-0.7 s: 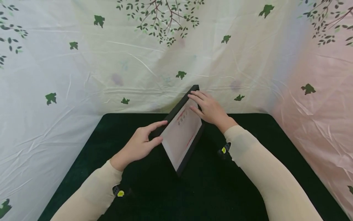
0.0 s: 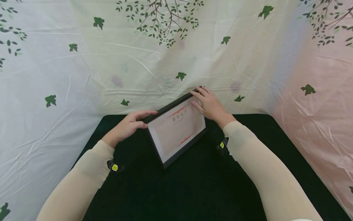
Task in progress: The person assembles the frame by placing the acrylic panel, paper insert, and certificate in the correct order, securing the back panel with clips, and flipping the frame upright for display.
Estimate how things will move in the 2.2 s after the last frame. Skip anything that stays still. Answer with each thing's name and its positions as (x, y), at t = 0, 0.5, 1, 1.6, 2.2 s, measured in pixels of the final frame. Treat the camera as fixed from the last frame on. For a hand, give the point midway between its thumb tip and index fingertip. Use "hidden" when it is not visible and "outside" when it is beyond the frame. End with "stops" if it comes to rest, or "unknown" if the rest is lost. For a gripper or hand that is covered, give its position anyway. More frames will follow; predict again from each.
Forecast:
left hand: (153, 119) (149, 112) (149, 121) (156, 123) (156, 113)
right hand: (192, 98) (199, 96) (199, 97) (198, 98) (205, 105)

